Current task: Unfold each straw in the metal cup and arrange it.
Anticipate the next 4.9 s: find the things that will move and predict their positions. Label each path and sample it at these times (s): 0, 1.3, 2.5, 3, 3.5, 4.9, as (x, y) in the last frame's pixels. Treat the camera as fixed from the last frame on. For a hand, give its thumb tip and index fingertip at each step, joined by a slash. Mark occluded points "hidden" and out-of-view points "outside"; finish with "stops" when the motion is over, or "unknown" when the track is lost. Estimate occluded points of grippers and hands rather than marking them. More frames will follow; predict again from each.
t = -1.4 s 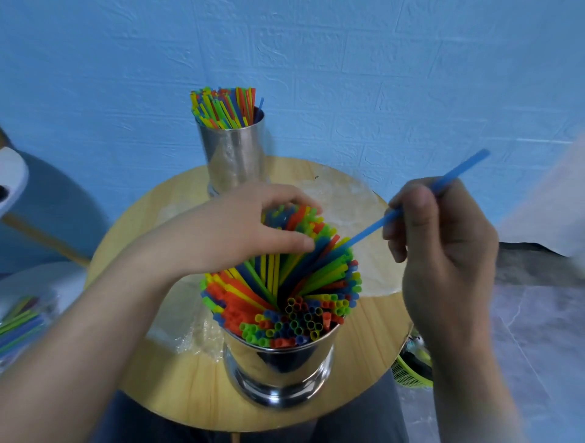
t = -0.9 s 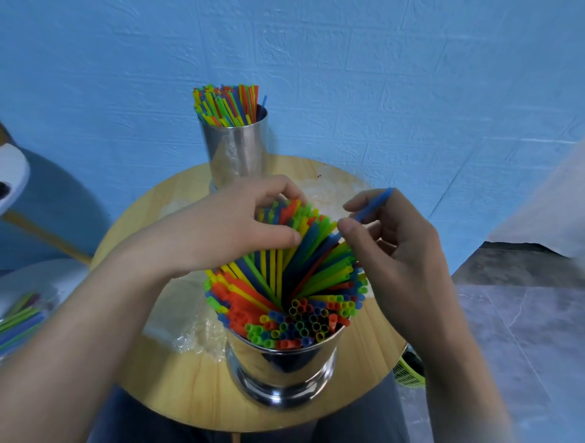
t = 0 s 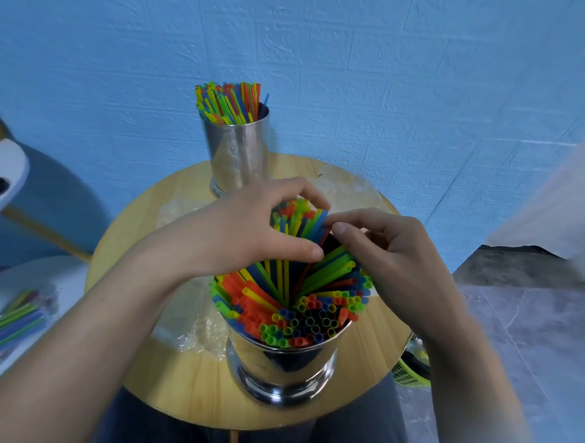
yellow straw: hidden hidden (303, 152) (393, 176) (374, 228) (307, 262)
left hand: (324, 252)/(333, 210) (295, 229)/(317, 215) (284, 120)/(291, 117) (301, 176)/(291, 177) (307, 218)/(315, 219) (234, 120)/(236, 124)
right hand: (338, 222)/(318, 228) (337, 220)/(321, 222) (341, 210)/(346, 197) (451, 174)/(435, 177) (426, 176)/(405, 207) (365, 209)/(360, 188)

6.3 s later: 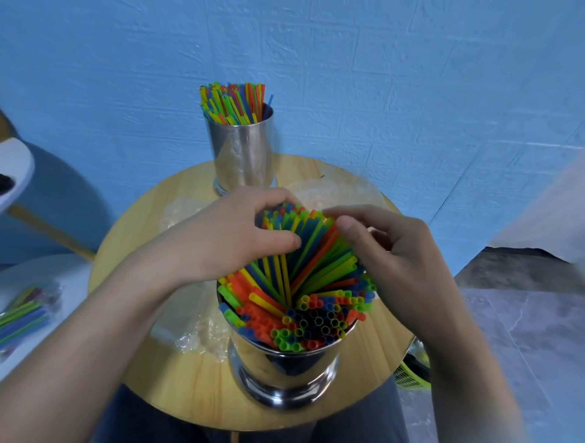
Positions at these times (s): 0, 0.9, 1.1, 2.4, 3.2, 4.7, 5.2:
small bunch of green straws: hidden hidden hidden hidden (332, 220) (295, 148) (318, 183)
left hand: (305, 239)/(316, 224) (333, 254)/(333, 211) (343, 262)/(343, 217) (349, 249)/(350, 219) (343, 231)/(338, 226) (250, 96)/(258, 105) unknown
right hand: (340, 218)/(321, 218) (360, 238)/(337, 231) (360, 241)/(344, 237) (363, 247)/(348, 241) (341, 222)/(342, 229) (357, 217)/(352, 200) unknown

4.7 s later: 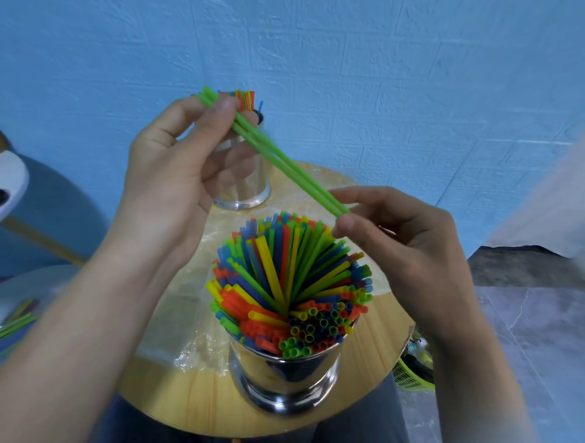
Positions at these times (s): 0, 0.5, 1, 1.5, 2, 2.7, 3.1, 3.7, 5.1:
small bunch of green straws: (276, 155) (301, 188) (322, 218) (342, 243) (323, 262) (323, 262) hidden hidden hidden
yellow straw: hidden hidden hidden (335, 226) (304, 185) (436, 180) (360, 215) (323, 268) (323, 268)

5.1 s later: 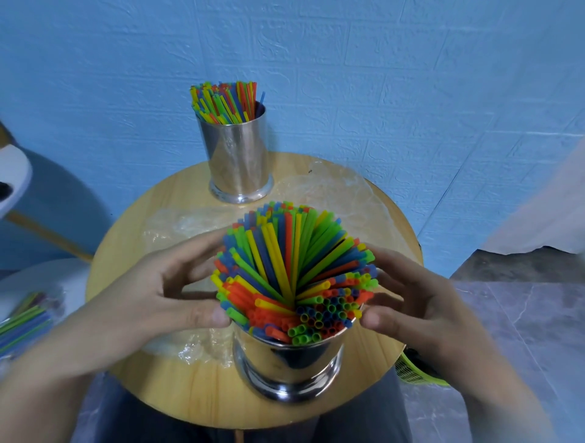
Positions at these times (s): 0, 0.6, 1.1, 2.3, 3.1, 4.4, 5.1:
metal cup of colorful straws: (290, 337) (283, 324) (280, 331) stops
blue straw: hidden hidden hidden (303, 215) (296, 217) (412, 182) (317, 242)
left hand: (246, 325)/(255, 237) (245, 364)/(237, 229) (303, 227)/(310, 192) (309, 223)/(309, 208) (307, 193)/(317, 184) (310, 204)/(317, 205) (198, 46)/(204, 35)
right hand: (361, 323)/(346, 255) (351, 262)/(321, 225) (308, 208)/(301, 216) (319, 211)/(310, 217) (326, 202)/(312, 206) (495, 151)/(452, 170) (344, 199)/(331, 200)

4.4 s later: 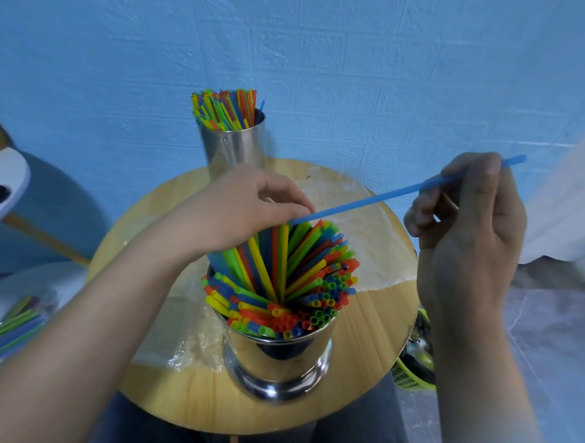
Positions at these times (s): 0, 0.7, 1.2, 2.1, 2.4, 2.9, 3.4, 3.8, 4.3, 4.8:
blue straw: (407, 191) (315, 248) (315, 248) hidden hidden hidden hidden hidden hidden hidden
blue straw: hidden (248, 142) (374, 175) (335, 222) (326, 228) hidden hidden hidden hidden hidden
green straw: hidden hidden hidden hidden (273, 196) (330, 192) (357, 207) (351, 208) (311, 248) hidden
red straw: hidden hidden hidden hidden hidden hidden hidden (278, 189) (255, 155) (375, 168)
left hand: (308, 210)/(315, 211) (203, 59)/(209, 50) (266, 154)/(267, 154) (307, 193)/(295, 192) (273, 133)/(273, 136) (239, 136)/(241, 141) (310, 207)/(312, 208) (282, 140)/(286, 130) (165, 89)/(163, 92) (279, 162)/(277, 154)
right hand: (486, 162)/(444, 180) (341, 206)/(329, 207) (406, 177)/(392, 172) (342, 196)/(338, 202) (337, 208)/(326, 222) (340, 212)/(338, 187) (351, 205)/(345, 216) (339, 218)/(402, 134) (341, 213)/(323, 219) (455, 172)/(431, 175)

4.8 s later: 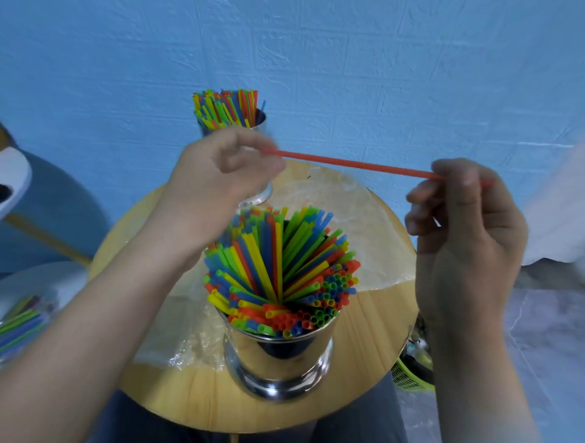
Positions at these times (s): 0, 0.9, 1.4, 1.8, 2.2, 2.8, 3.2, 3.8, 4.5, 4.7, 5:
red straw: (377, 168) (345, 229) (329, 241) (311, 252) hidden hidden hidden hidden hidden hidden hidden
blue straw: hidden hidden hidden hidden (316, 217) (317, 219) (318, 209) (295, 200) (333, 175) (415, 185) (387, 203)
left hand: (280, 161)/(279, 154) (308, 217)/(316, 203) (306, 226)/(306, 215) (311, 241)/(313, 213) (305, 227)/(304, 210) (307, 227)/(304, 219) (322, 221)/(320, 200) (307, 190)/(323, 156) (261, 150)/(252, 145) (300, 204)/(302, 189) (308, 223)/(313, 213)
right hand: (457, 171)/(432, 175) (370, 194)/(372, 204) (337, 224)/(327, 210) (340, 212)/(311, 214) (336, 217)/(313, 226) (321, 221)/(309, 222) (322, 206)/(319, 211) (330, 206)/(313, 205) (368, 196)/(373, 184) (455, 166)/(426, 180) (412, 175)/(391, 199)

